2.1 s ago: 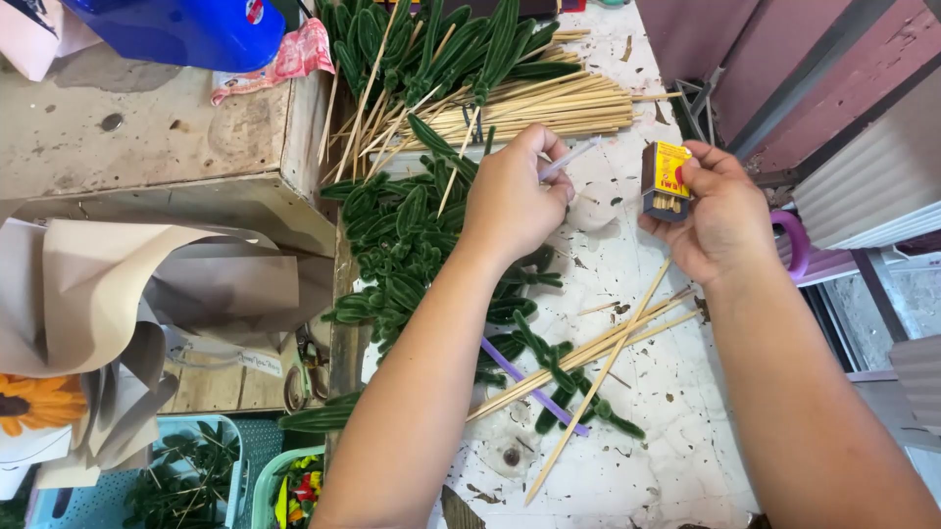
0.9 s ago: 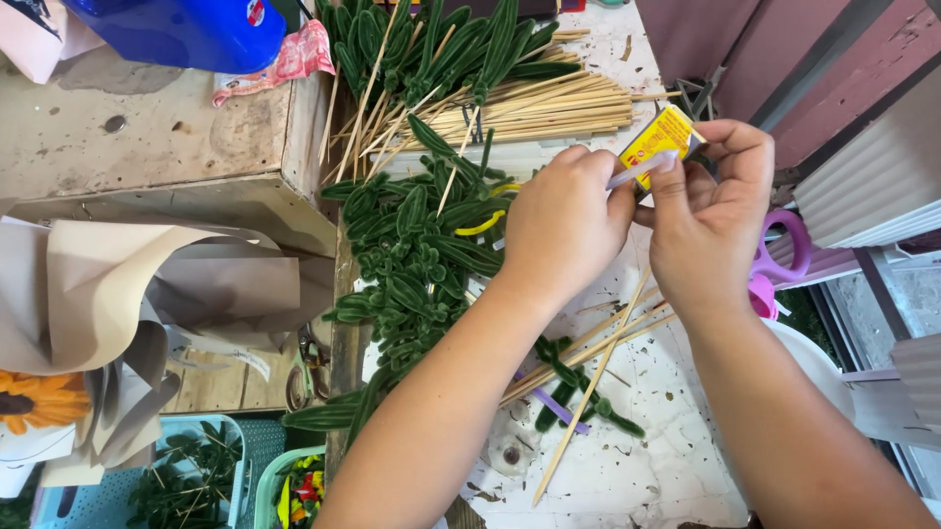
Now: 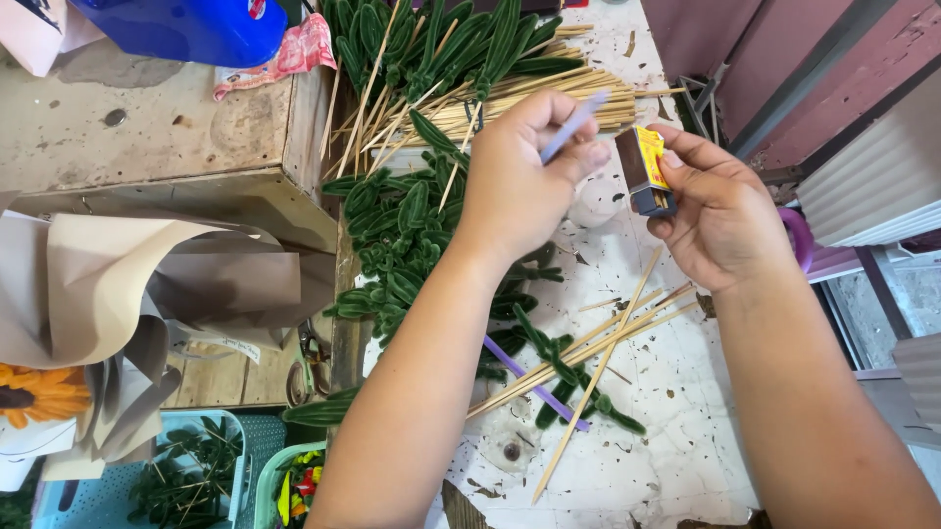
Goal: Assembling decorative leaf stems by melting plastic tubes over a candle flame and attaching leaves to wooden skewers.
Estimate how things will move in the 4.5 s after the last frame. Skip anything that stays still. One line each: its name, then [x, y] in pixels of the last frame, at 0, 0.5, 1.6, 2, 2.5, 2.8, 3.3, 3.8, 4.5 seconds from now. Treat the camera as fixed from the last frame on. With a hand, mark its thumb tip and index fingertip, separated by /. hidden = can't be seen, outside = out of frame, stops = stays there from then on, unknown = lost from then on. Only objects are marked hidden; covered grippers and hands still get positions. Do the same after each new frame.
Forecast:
yellow matchbox: [645, 170] [662, 169] [682, 160] [679, 166] [664, 174] [677, 169] [680, 168] [650, 149] [618, 155]
translucent plastic glue stick: [570, 128] [561, 128] [575, 169] [577, 171] [576, 171] [518, 153] [535, 136] [503, 100] [288, 73]
left hand: [601, 152]/[587, 146] [590, 157]/[589, 150] [558, 197]/[573, 174] [574, 196]/[571, 173] [570, 192]/[570, 173] [565, 171]/[552, 152] [535, 164]/[530, 150] [526, 127]/[517, 121] [369, 34]/[323, 66]
right hand: [660, 163]/[646, 135] [675, 160]/[660, 142] [700, 155]/[697, 135] [696, 161]/[691, 138] [678, 170]/[667, 158] [691, 165]/[687, 147] [700, 165]/[698, 144] [657, 168]/[688, 129] [590, 324]/[610, 313]

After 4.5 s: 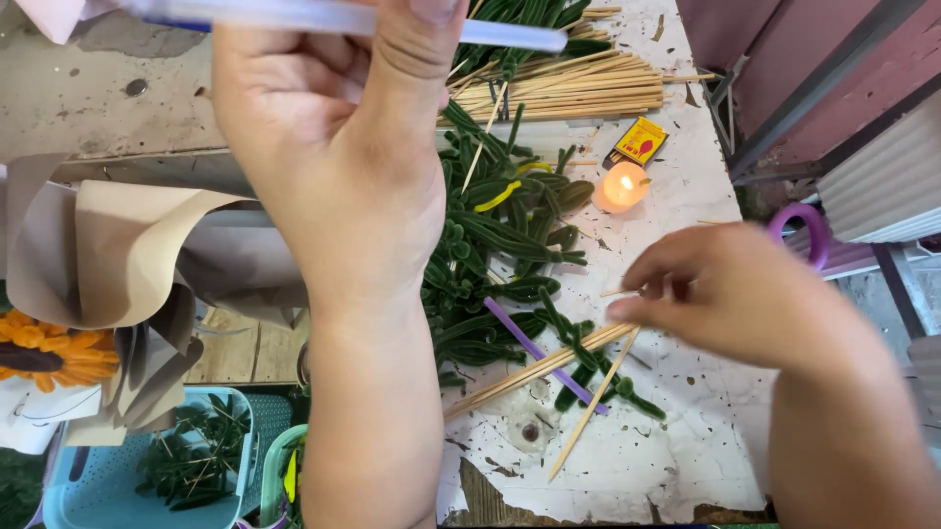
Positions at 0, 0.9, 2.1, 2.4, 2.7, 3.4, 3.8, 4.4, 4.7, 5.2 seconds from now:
translucent plastic glue stick: [353, 19] [302, 89] [554, 158] [543, 125] [576, 104] [549, 134] [560, 145] stops
wooden skewer: [566, 357] [569, 362] [717, 272] [703, 274] [696, 279] [679, 267] stops
short wooden stick piece: [619, 291] [694, 222] hidden hidden hidden hidden hidden hidden hidden hidden
left hand: outside/[386, 14] outside/[416, 7] [610, 172]/[614, 167] [589, 128]/[583, 124] [606, 125]/[575, 37] [530, 90]/[595, 140] [592, 112]/[597, 159] stops
right hand: [612, 310]/[631, 299] [617, 340]/[592, 337] [708, 197]/[705, 173] [700, 205]/[689, 181] [692, 208]/[681, 185] [684, 203]/[683, 186] [682, 196]/[684, 186] [679, 194]/[679, 183] stops

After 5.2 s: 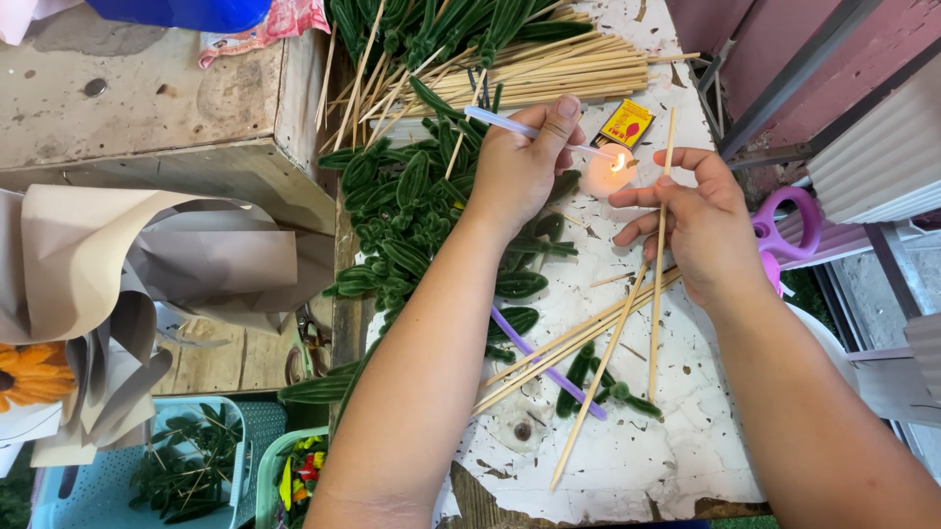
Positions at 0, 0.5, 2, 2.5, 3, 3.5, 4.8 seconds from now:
translucent plastic glue stick: [535, 134] [537, 134] [535, 134] [538, 134] [535, 131] [531, 106] [560, 129]
wooden skewer: [660, 254] [664, 255] [680, 261] [681, 262] [684, 264] [678, 281] [675, 282]
left hand: [570, 98]/[578, 147] [574, 99]/[579, 148] [574, 100]/[581, 147] [574, 100]/[580, 147] [567, 94]/[581, 143] [611, 125]/[590, 117] [523, 121]/[547, 88]
right hand: [661, 178]/[662, 168] [667, 176]/[674, 161] [671, 189]/[668, 156] [667, 192]/[664, 153] [668, 191]/[662, 160] [648, 205]/[641, 183] [649, 209]/[643, 181]

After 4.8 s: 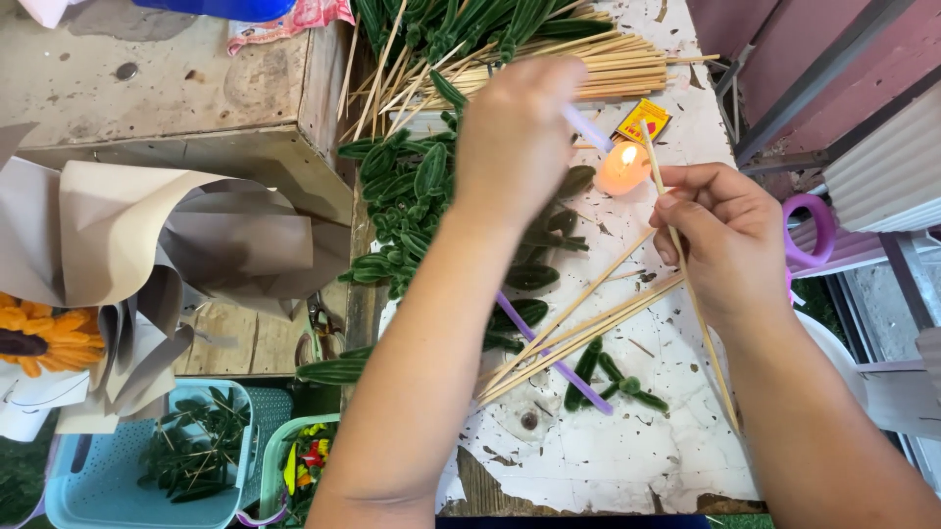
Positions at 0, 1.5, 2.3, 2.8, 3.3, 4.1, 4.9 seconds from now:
translucent plastic glue stick: [579, 123] [567, 120] [568, 94] [601, 118] [548, 78] [557, 147] [555, 151]
wooden skewer: [687, 279] [687, 302] hidden hidden [768, 266] [740, 258] [732, 243]
fuzzy green leaf: hidden [622, 140] [659, 174] [667, 163] [741, 95] [699, 115] [678, 111]
left hand: [542, 115]/[568, 83] [634, 117]/[581, 86] [662, 130]/[598, 97] [683, 199]/[620, 125] [504, 48]/[606, 47] [626, 153]/[598, 149] [610, 168]/[601, 155]
right hand: [663, 207]/[659, 179] [647, 210]/[651, 218] [678, 217]/[720, 266] [690, 219]/[734, 269] [746, 156]/[768, 196] [710, 178]/[716, 181] [702, 177]/[703, 174]

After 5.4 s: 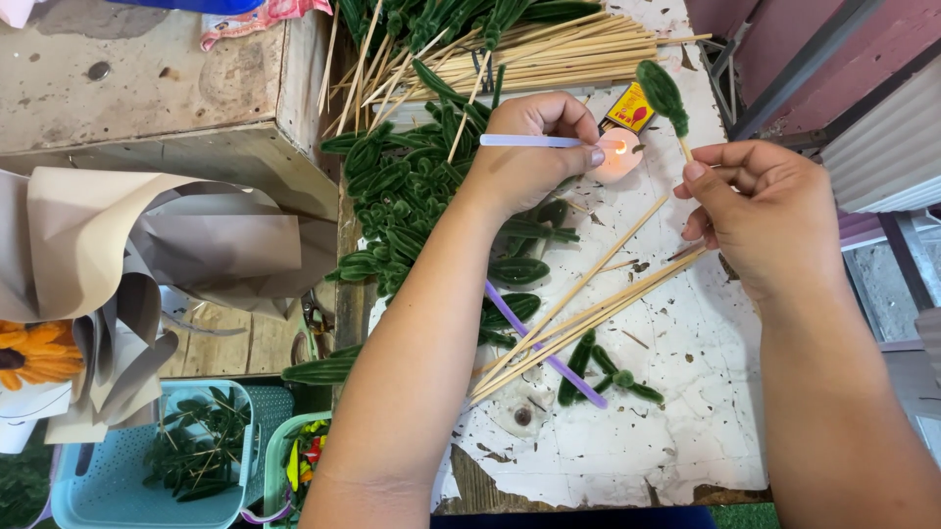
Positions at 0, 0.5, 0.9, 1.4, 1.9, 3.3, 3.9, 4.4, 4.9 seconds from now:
translucent plastic glue stick: [544, 141] [547, 141] [548, 141] [545, 140] [587, 154] [465, 124] [570, 160] [529, 108] [605, 129]
wooden skewer: [722, 228] [721, 230] [723, 230] [723, 229] [714, 237] [723, 218] [723, 223] [702, 232] [688, 241]
fuzzy green leaf: [663, 96] [659, 97] [661, 96] [659, 97] [639, 101] [662, 75] [662, 78] [626, 95] hidden
fuzzy green leaf: hidden hidden hidden hidden hidden hidden hidden [584, 111] [638, 149]
left hand: [599, 157]/[590, 146] [599, 156]/[589, 146] [599, 155]/[590, 146] [599, 156]/[590, 147] [644, 171]/[635, 160] [447, 126]/[469, 135] [546, 173]/[566, 152] [573, 116]/[558, 61] [615, 162]/[616, 115]
right hand: [688, 165]/[693, 162] [686, 165]/[688, 161] [687, 162]/[691, 162] [687, 164]/[691, 162] [671, 180]/[683, 183] [690, 160]/[699, 174] [687, 164]/[698, 174] [665, 178]/[675, 181] [643, 197]/[648, 185]

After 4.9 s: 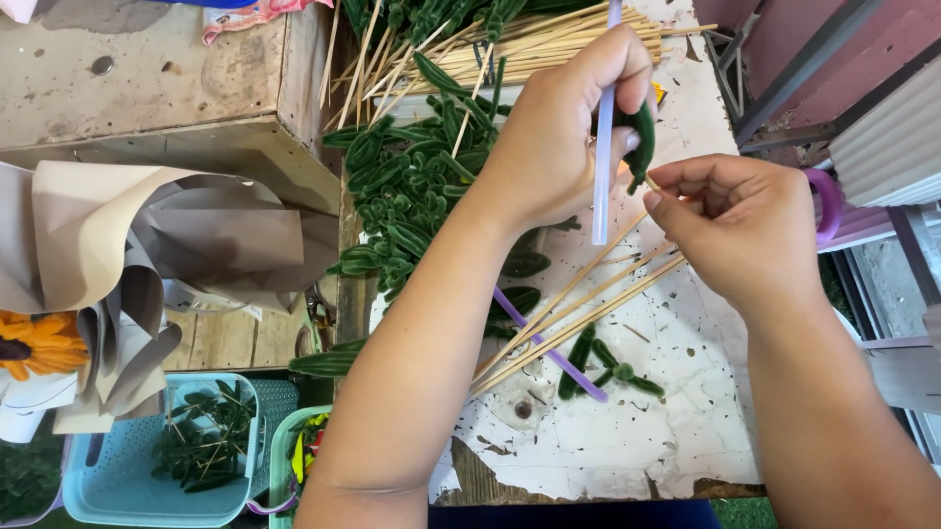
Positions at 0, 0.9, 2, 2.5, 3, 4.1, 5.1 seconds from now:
translucent plastic glue stick: [606, 121] [561, 151] [537, 92] [512, 95] [545, 125] [552, 129] [555, 130]
wooden skewer: [691, 235] [709, 252] [725, 180] [736, 176] [722, 175] stops
fuzzy green leaf: hidden hidden [669, 68] [698, 55] [683, 61] [672, 69] [667, 74]
fuzzy green leaf: [640, 141] [597, 178] [717, 86] [751, 76] [734, 81] [721, 85] [715, 90]
left hand: [617, 154]/[617, 107] [598, 187]/[579, 137] [542, 38]/[573, 90] [489, 44]/[571, 92] [591, 137]/[606, 132] stops
right hand: [646, 190]/[652, 178] [621, 218]/[635, 225] [702, 147]/[716, 145] [714, 139]/[728, 145] [707, 146]/[716, 144] [699, 149]/[707, 147] [698, 149]/[705, 148]

